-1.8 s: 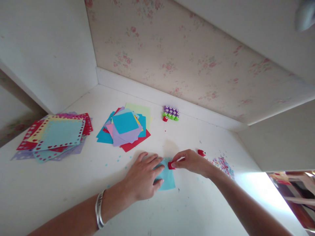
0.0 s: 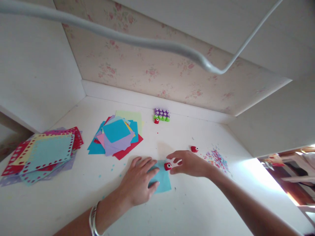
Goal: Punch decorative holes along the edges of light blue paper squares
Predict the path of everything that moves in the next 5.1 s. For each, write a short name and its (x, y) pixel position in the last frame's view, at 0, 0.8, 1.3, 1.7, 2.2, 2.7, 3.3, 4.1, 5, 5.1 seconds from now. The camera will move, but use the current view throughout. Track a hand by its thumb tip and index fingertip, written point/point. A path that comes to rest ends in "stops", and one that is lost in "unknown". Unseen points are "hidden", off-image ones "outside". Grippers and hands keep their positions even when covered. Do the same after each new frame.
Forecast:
red craft punch: (168, 166) (184, 162) (201, 160) (202, 151) stops
red craft punch: (157, 121) (157, 121) (157, 121) (157, 121) (157, 121) (157, 121) (157, 120) (168, 151) (175, 166) (175, 166)
left hand: (159, 182)/(161, 171) (159, 181)/(160, 171) (156, 177)/(160, 169) (156, 176)/(160, 169) (156, 176)/(160, 169) (158, 176)/(160, 169) (158, 178)/(160, 169) (158, 177)/(160, 169) (163, 177)/(164, 171) (164, 179)/(163, 177)
right hand: (171, 170)/(168, 160) (187, 162)/(182, 162) (203, 159)/(199, 159) (207, 151)/(200, 148) (204, 149)/(200, 148) (203, 141)/(200, 140) (158, 124)/(156, 118) (177, 158)/(167, 153) (170, 179)/(163, 172) (167, 180)/(161, 174)

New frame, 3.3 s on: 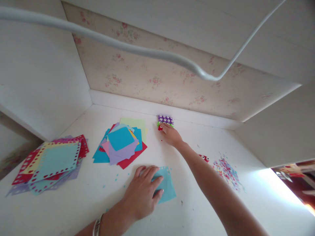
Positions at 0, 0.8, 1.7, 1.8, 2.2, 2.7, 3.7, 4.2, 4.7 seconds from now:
light blue paper square: (165, 185) (164, 185) (164, 186) (163, 184) (165, 182) (166, 182) (163, 192) stops
red craft punch: (160, 127) (173, 160) (181, 177) (181, 177) (181, 177) (181, 177) (180, 174) (178, 177) (177, 178)
left hand: (163, 190)/(164, 180) (162, 189)/(164, 181) (168, 190)/(169, 183) (169, 192)/(168, 189) (167, 192)/(166, 197) (168, 191)/(167, 197) (158, 176)/(158, 175) (158, 174)/(157, 171) (158, 174)/(158, 172)
right hand: (161, 131)/(159, 125) (182, 168)/(172, 162) (176, 191)/(168, 184) (173, 192)/(165, 186) (172, 196)/(166, 194) (174, 196)/(166, 193) (184, 177)/(182, 173) (182, 180)/(179, 177) (180, 181)/(177, 177)

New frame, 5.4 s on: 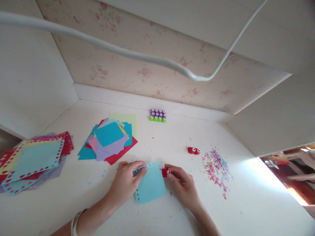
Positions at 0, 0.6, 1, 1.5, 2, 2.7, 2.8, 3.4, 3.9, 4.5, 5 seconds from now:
light blue paper square: (151, 184) (150, 186) (152, 189) (155, 187) (156, 186) (154, 185) (154, 186) (155, 186) (154, 180) (154, 177) (155, 176)
red craft punch: (166, 172) (163, 175) (162, 176) (160, 176) (158, 176) (159, 176) (159, 175) (162, 177) (174, 178) (208, 155) (203, 152)
left hand: (146, 168)/(146, 166) (146, 169)/(148, 168) (148, 175)/(150, 165) (153, 193)/(157, 175) (153, 192)/(158, 176) (155, 192)/(158, 176) (155, 192)/(158, 176) (155, 193)/(158, 178) (153, 188)/(155, 180) (151, 183)/(156, 178) (150, 183)/(156, 177)
right hand: (169, 175)/(166, 172) (166, 178)/(163, 174) (168, 174)/(164, 171) (164, 173)/(160, 174) (161, 174)/(159, 176) (162, 175)/(163, 176) (162, 175)/(163, 176) (166, 176)/(166, 176) (173, 179)/(172, 178) (211, 156)/(207, 154) (206, 153)/(201, 151)

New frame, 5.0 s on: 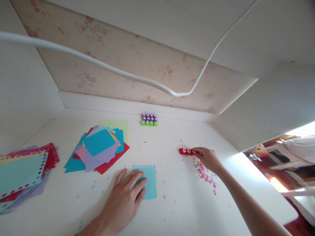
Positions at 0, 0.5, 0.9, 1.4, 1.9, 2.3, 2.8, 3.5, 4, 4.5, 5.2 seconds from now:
green craft punch: (155, 123) (155, 123) (155, 123) (156, 124) (157, 136) (159, 164) (155, 170) (154, 168) (152, 169) (150, 173) (147, 175)
left hand: (143, 188)/(149, 181) (143, 188)/(149, 179) (139, 178)/(139, 166) (139, 176)/(140, 164) (146, 177)/(145, 162) (143, 179)/(144, 164) (141, 170)/(143, 166) (140, 170)/(142, 165) (140, 170)/(142, 165) (141, 170)/(143, 164) (142, 190)/(143, 176)
right hand: (196, 153)/(191, 151) (197, 147)/(194, 143) (166, 133)/(163, 131) (153, 125)/(154, 123) (159, 137)/(158, 135) (160, 166)/(160, 160) (158, 169)/(155, 168) (158, 168)/(155, 166) (157, 170)/(153, 168) (154, 174)/(149, 171) (152, 171)/(149, 174)

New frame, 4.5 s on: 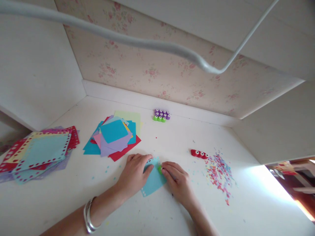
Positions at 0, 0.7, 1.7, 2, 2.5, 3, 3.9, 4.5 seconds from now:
green craft punch: (161, 169) (158, 170) (157, 170) (157, 170) (170, 171) (182, 168) (205, 150) (204, 151)
left hand: (152, 164)/(154, 158) (152, 184)/(153, 170) (152, 184)/(153, 171) (151, 182)/(153, 172) (151, 182)/(153, 173) (151, 181)/(154, 173) (149, 180)/(154, 172) (149, 178)/(153, 171)
right hand: (165, 170)/(160, 167) (163, 167)/(160, 169) (160, 169)/(158, 165) (161, 170)/(158, 167) (174, 169)/(172, 167) (186, 170)/(182, 165) (211, 149)/(207, 148) (169, 124)/(165, 118)

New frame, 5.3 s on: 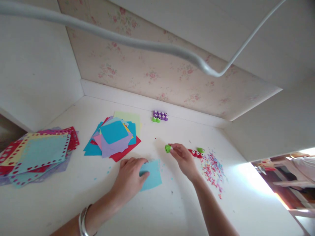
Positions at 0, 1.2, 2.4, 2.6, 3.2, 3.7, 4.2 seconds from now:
green craft punch: (168, 148) (165, 167) (162, 169) (163, 170) (161, 171) stops
left hand: (146, 171)/(147, 164) (149, 167)/(148, 161) (150, 168)/(149, 163) (151, 172)/(152, 160) (156, 186)/(157, 172) stops
right hand: (171, 150)/(170, 147) (167, 171)/(166, 166) (165, 174)/(162, 170) (167, 169)/(164, 166) (164, 169)/(161, 171) (163, 169)/(161, 170) (162, 171)/(162, 170)

